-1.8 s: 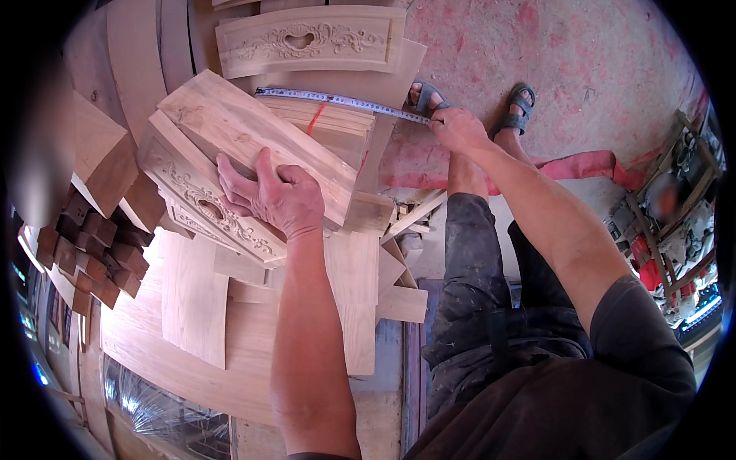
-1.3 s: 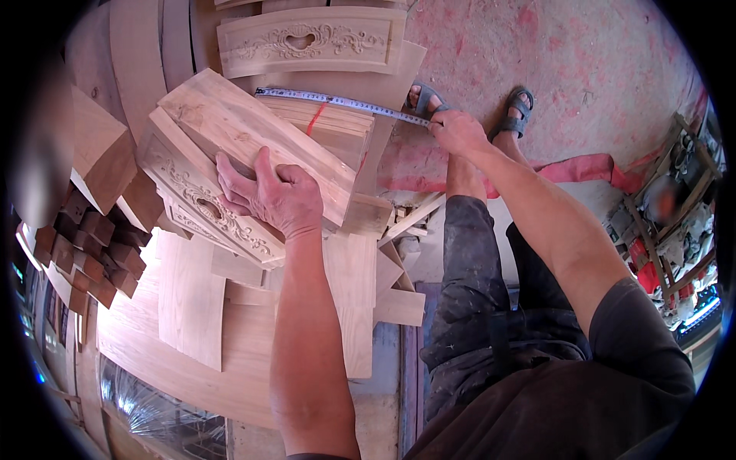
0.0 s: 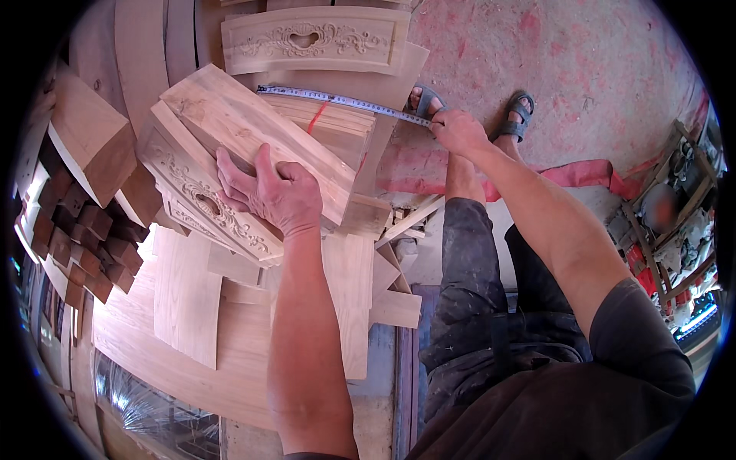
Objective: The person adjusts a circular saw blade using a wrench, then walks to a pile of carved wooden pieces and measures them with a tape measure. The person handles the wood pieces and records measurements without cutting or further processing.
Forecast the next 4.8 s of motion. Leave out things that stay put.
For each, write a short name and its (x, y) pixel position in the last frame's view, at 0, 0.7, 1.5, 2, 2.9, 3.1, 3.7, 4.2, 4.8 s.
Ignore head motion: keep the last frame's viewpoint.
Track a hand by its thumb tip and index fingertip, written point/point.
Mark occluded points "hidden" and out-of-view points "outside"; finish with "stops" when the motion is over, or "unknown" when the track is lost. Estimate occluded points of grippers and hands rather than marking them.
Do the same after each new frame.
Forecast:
yellow tape measure: (442, 125) (441, 127) (440, 126) (440, 126) (442, 125) (451, 123) (512, 154) (583, 216) (615, 200)
right hand: (433, 127)/(433, 128) (433, 128)/(432, 128) (432, 129)/(433, 128) (432, 128)/(433, 127) (434, 125)/(435, 127) (445, 125)/(446, 126) (506, 152)/(508, 156) (573, 200)/(569, 193) (608, 194)/(602, 182)

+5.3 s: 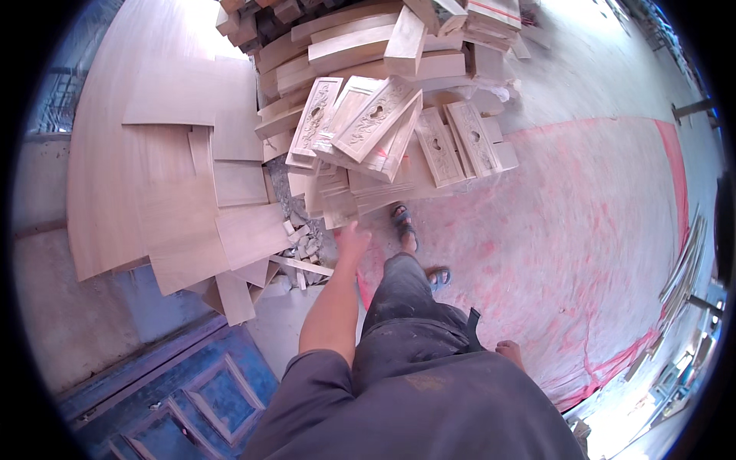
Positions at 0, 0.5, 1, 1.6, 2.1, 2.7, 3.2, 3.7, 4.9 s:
yellow tape measure: (480, 317) (491, 312) (489, 292) (521, 254) (474, 226) (409, 192) (448, 180) (501, 184) (513, 185)
carved wooden drawer front: (376, 116) (381, 117) (391, 120) (448, 127) (464, 135) (464, 135) (464, 135) (464, 135) hidden
plastic-wrapped bundle of wooden panels: (368, 133) (368, 133) (368, 133) (368, 133) (368, 133) (379, 145) (389, 154) (421, 137) (461, 135)
left hand: (373, 232)/(360, 219) (370, 168)/(352, 141) (388, 163)/(367, 134) (467, 155)/(441, 160) (380, 148)/(352, 143) (342, 145)/(321, 147) (374, 171)/(350, 178) (467, 150)/(445, 134) (492, 150)/(467, 143)
right hand: (498, 349)/(498, 345) (487, 304)/(487, 299) (481, 291)/(482, 286) (517, 253)/(515, 250) (490, 227)/(487, 225) (399, 178)/(401, 176) (437, 182)/(441, 181) (490, 167)/(490, 166) (500, 173)/(502, 167)

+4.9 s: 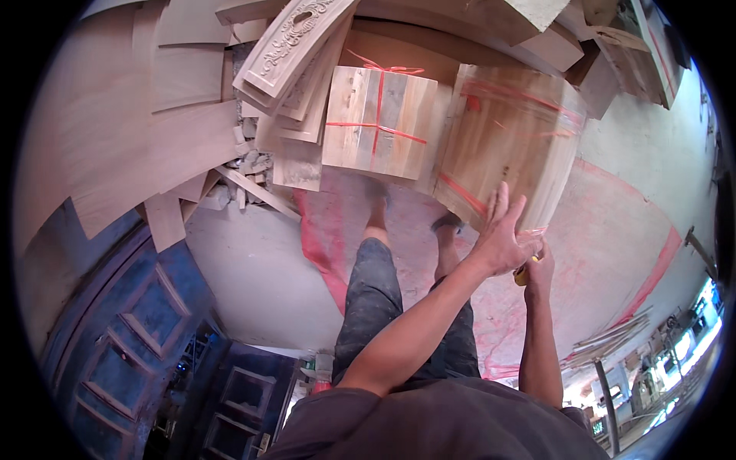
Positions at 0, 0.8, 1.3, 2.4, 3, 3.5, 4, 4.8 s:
yellow tape measure: (523, 273) (532, 255) (500, 267) (416, 189) (546, 225) (538, 250) (512, 244) (517, 249)
plastic-wrapped bundle of wooden panels: (508, 149) (520, 161) (541, 161) stops
bundle of boards cross-tied with red string: (379, 123) (382, 118) (380, 119) (380, 142) (548, 171) (558, 200) (531, 181) (533, 183)
left hand: (536, 242)/(512, 191) (388, 134)/(377, 109) (347, 119)/(320, 99) (323, 158)/(321, 153) (500, 232)/(516, 191) (513, 187)/(493, 169) (491, 171)/(476, 157) (505, 187)/(476, 160)
right hand: (520, 249)/(528, 234) (532, 234)/(535, 231) (512, 251)/(525, 247) (410, 189)/(434, 157) (547, 221)/(551, 181) (532, 249)/(550, 209) (506, 232)/(534, 195) (511, 234)/(535, 200)

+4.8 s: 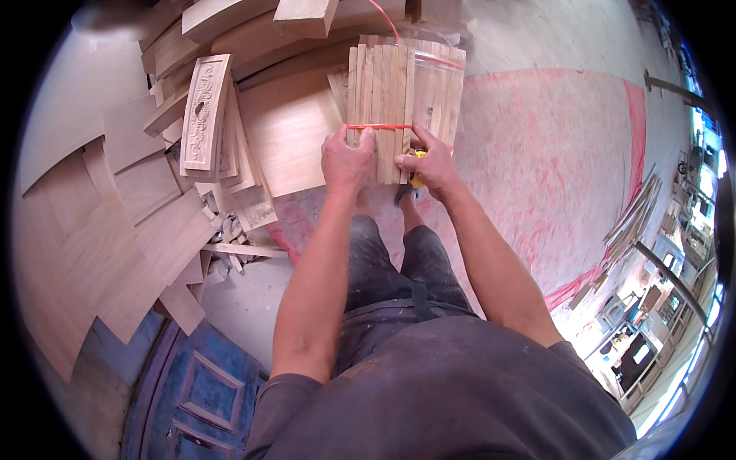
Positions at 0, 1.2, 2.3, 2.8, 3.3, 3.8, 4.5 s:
yellow tape measure: (419, 169) (418, 169) (443, 167) (478, 168) (499, 166) (484, 164) (482, 184)
bundle of boards cross-tied with red string: (381, 114) (380, 114) (401, 110) (419, 113) (444, 123) (431, 120) (424, 111)
left hand: (370, 131)/(348, 128) (384, 134)/(338, 119) (391, 133)/(370, 122) (437, 147)/(413, 123) (404, 119)/(385, 115) (399, 107)/(367, 101) (456, 176)/(449, 169)
right hand: (398, 160)/(413, 125) (397, 161)/(412, 124) (426, 158)/(431, 124) (465, 160)/(460, 131) (493, 165)/(484, 142) (473, 158)/(465, 133) (479, 191)/(478, 153)

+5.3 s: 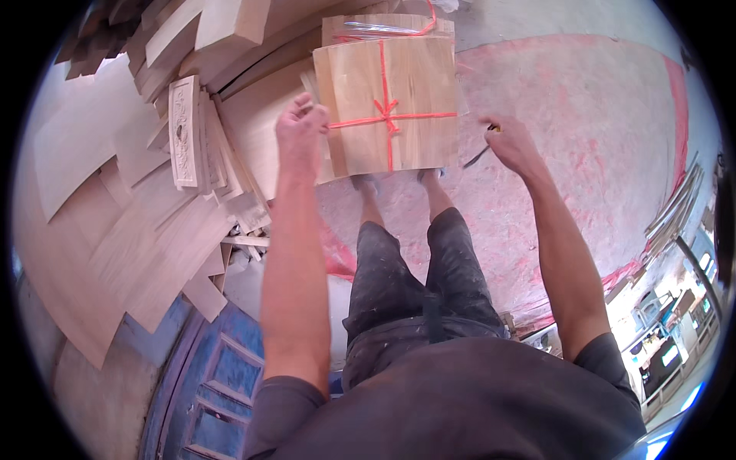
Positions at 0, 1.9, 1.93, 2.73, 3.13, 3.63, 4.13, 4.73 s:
yellow tape measure: (493, 129) (492, 110) (492, 114) (439, 217) (434, 216) stops
left hand: (335, 114)/(328, 100) (320, 103)/(296, 98) (323, 104)/(294, 98) (416, 148)/(378, 93) (417, 145)/(377, 90) unknown
right hand: (481, 136)/(474, 111) (482, 107)/(481, 106) (481, 111)/(480, 111) (444, 192)/(442, 201) (445, 191)/(444, 179) (444, 191)/(448, 169) (444, 191)/(447, 168) (445, 192)/(444, 182)

